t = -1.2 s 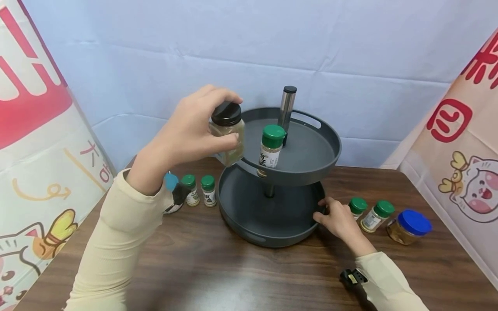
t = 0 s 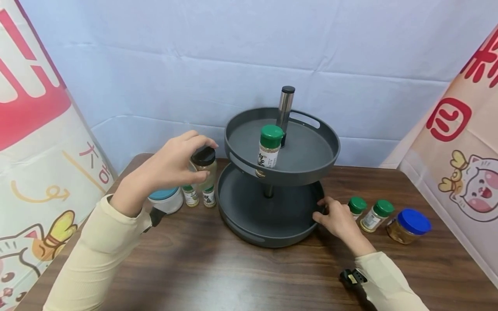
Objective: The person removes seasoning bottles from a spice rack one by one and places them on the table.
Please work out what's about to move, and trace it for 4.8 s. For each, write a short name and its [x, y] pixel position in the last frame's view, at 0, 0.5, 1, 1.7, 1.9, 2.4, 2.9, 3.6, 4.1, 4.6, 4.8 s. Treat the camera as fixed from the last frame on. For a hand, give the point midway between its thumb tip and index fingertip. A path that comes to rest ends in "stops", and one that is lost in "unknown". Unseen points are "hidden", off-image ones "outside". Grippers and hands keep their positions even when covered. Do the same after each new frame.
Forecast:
square glass spice jar with black lid: [204, 169] [194, 183] [186, 194] [180, 203] [178, 206] [171, 213] [167, 215] [165, 217] stops
left hand: [216, 160] [207, 175] [196, 188] [187, 199] [184, 201] [176, 207] [172, 210] [170, 211] [171, 211] [176, 202] [176, 201]

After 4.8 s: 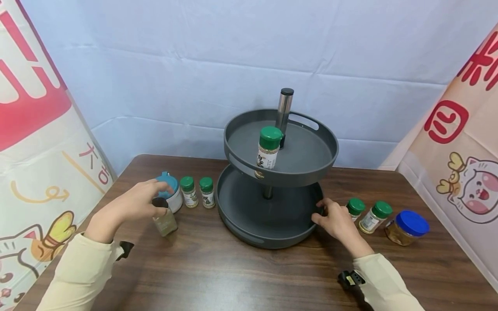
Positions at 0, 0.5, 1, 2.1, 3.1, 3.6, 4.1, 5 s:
left hand: [176, 202] [183, 196] [196, 184] [220, 166] [244, 150] [267, 143] [284, 144] [285, 145]

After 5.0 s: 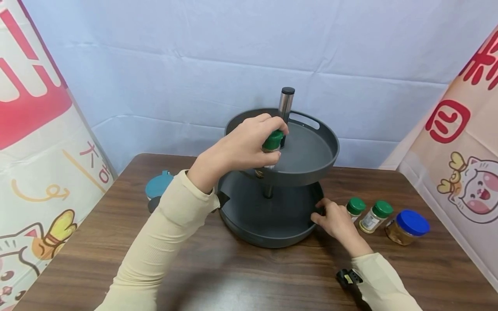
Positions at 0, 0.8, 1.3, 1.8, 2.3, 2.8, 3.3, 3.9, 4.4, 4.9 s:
green-capped seasoning bottle with white label: [270, 148] [268, 141] [266, 138] [257, 134] [241, 139] [224, 145] [214, 161] [208, 179] [201, 190] [198, 198]
left hand: [286, 145] [287, 133] [285, 128] [276, 123] [259, 126] [241, 134] [229, 154] [219, 176] [212, 188] [210, 196]

